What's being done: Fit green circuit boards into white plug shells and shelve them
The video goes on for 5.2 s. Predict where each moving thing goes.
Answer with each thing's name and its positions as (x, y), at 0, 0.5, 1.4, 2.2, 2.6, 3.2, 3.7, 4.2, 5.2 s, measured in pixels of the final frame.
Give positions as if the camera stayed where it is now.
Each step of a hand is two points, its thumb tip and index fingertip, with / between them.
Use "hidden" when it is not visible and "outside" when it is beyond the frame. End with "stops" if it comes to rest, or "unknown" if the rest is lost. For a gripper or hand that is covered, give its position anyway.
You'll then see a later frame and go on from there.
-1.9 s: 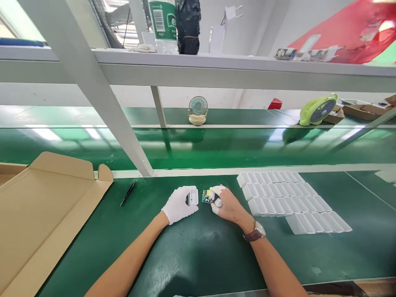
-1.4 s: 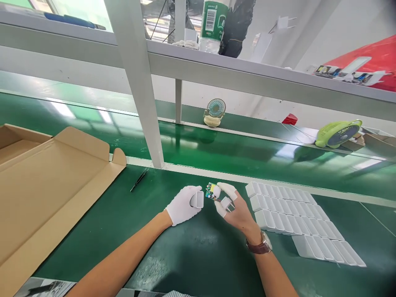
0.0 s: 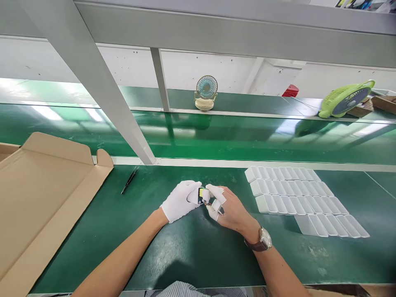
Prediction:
white plug shell: (194, 196) (199, 195) (195, 192) (194, 188) (195, 187) (196, 192) (201, 199) (200, 193) (196, 194)
green circuit board with plug cap: (204, 195) (203, 196) (195, 193) (195, 186) (195, 185) (196, 188) (200, 198) (207, 180) (205, 181)
left hand: (199, 201)/(202, 185) (202, 201)/(203, 194) (196, 193)/(196, 181) (199, 188)/(198, 179) (198, 189)/(198, 181) (174, 182)/(181, 170) (195, 198)/(193, 200) (197, 206)/(194, 180) (199, 208)/(196, 182)
right hand: (212, 205)/(206, 185) (203, 206)/(207, 182) (205, 203)/(198, 197) (205, 202)/(199, 196) (202, 200)/(199, 189) (203, 200)/(196, 191) (201, 204)/(197, 191) (208, 194)/(205, 183) (205, 197)/(203, 187)

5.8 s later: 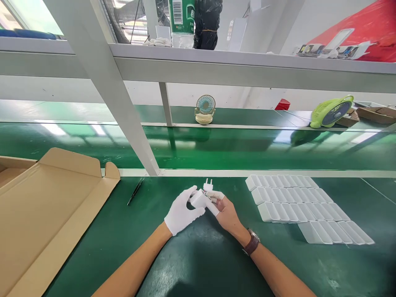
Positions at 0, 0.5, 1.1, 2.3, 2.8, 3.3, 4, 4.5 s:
white plug shell: (199, 200) (197, 204) (204, 211) (202, 214) (205, 215) (204, 215) (205, 205) (208, 218)
green circuit board with plug cap: (207, 190) (201, 209) (207, 212) (206, 215) (207, 216) (206, 217) (213, 222) (211, 218)
left hand: (199, 209)/(195, 187) (204, 208)/(203, 195) (201, 210)/(201, 211) (203, 216)/(202, 214) (206, 216)/(203, 219) (202, 219)/(199, 219) (207, 218)/(196, 193) (211, 228)/(206, 203)
right hand: (208, 203)/(207, 194) (210, 204)/(205, 197) (209, 216)/(210, 219) (208, 220)/(211, 222) (209, 218)/(215, 223) (208, 220)/(212, 224) (212, 209)/(212, 216) (206, 219)/(200, 221)

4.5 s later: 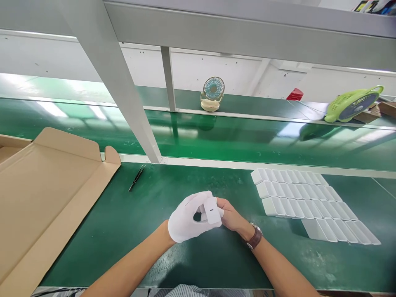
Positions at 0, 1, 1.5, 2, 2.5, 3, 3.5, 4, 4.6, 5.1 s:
white plug shell: (212, 210) (205, 200) (207, 226) (205, 223) (205, 225) (202, 221) (202, 221) (199, 220) (196, 218) (195, 217)
green circuit board with plug cap: (215, 209) (212, 201) (210, 226) (207, 223) (207, 225) (204, 221) (203, 222) (200, 221) (196, 221) (195, 219)
left hand: (215, 220)/(211, 196) (207, 209)/(207, 185) (205, 234)/(203, 231) (208, 232)/(209, 221) (208, 234)/(208, 222) (208, 234)/(208, 212) (209, 236)/(208, 214) unknown
right hand: (210, 211)/(203, 211) (215, 204)/(216, 209) (212, 232)/(220, 239) (214, 234)/(219, 237) (220, 242)/(223, 242) (223, 234)/(217, 229) (221, 233)/(215, 227) (209, 257)/(197, 249) (210, 270)/(189, 253) (210, 269)/(190, 252)

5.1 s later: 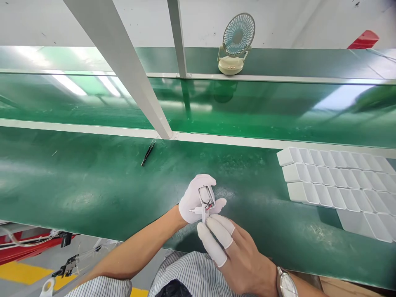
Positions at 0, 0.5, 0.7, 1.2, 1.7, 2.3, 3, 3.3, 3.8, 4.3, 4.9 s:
white plug shell: (207, 196) (211, 197) (213, 193) (240, 181) (228, 192) (227, 196) (225, 191) (225, 188) (227, 189) (228, 187) (225, 198)
green circuit board with plug cap: (207, 200) (210, 200) (213, 197) (232, 175) (231, 181) (232, 183) (221, 182) (222, 181) (219, 185) (241, 172) (233, 179)
left hand: (222, 203)/(213, 185) (222, 198)/(216, 186) (222, 184)/(217, 193) (222, 200)/(220, 174) (217, 197)/(221, 181) (217, 199)/(222, 184) (215, 188)/(223, 183) (214, 189)/(222, 182) (207, 182)/(213, 173) (218, 198)/(221, 177) (221, 208)/(226, 180)
right hand: (221, 251)/(201, 233) (223, 244)/(211, 228) (233, 207)/(224, 190) (233, 193)/(225, 181) (239, 189)/(228, 183) (242, 189)/(226, 187) (225, 198)/(215, 190) (225, 200)/(219, 192) (231, 197)/(224, 185) (237, 190)/(232, 177) (230, 191)/(217, 190)

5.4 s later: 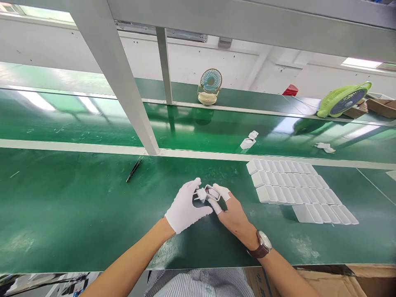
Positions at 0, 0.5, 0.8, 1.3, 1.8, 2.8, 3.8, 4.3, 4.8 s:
black tweezers: (134, 169) (134, 169) (159, 179) (207, 197) (264, 218) (243, 226) hidden hidden hidden
green circuit board with plug cap: (325, 148) (325, 148) (325, 148) (325, 148) (325, 148) (325, 148) (277, 138) (276, 152) (275, 176)
left hand: (206, 207)/(200, 181) (199, 195)/(197, 178) (149, 176)/(143, 166) (203, 204)/(198, 210) (228, 230)/(216, 198) (223, 211)/(225, 193) (266, 138)/(264, 133) unknown
right hand: (213, 200)/(212, 185) (213, 201)/(209, 190) (221, 206)/(223, 188) (234, 222)/(224, 224) (254, 218)/(248, 209) (245, 227)/(238, 219) unknown

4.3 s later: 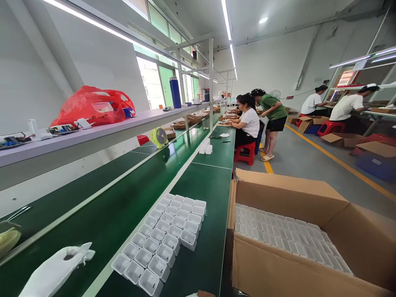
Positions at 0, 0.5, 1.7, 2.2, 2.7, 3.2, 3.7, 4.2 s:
green circuit board with plug cap: (123, 245) outside outside outside stops

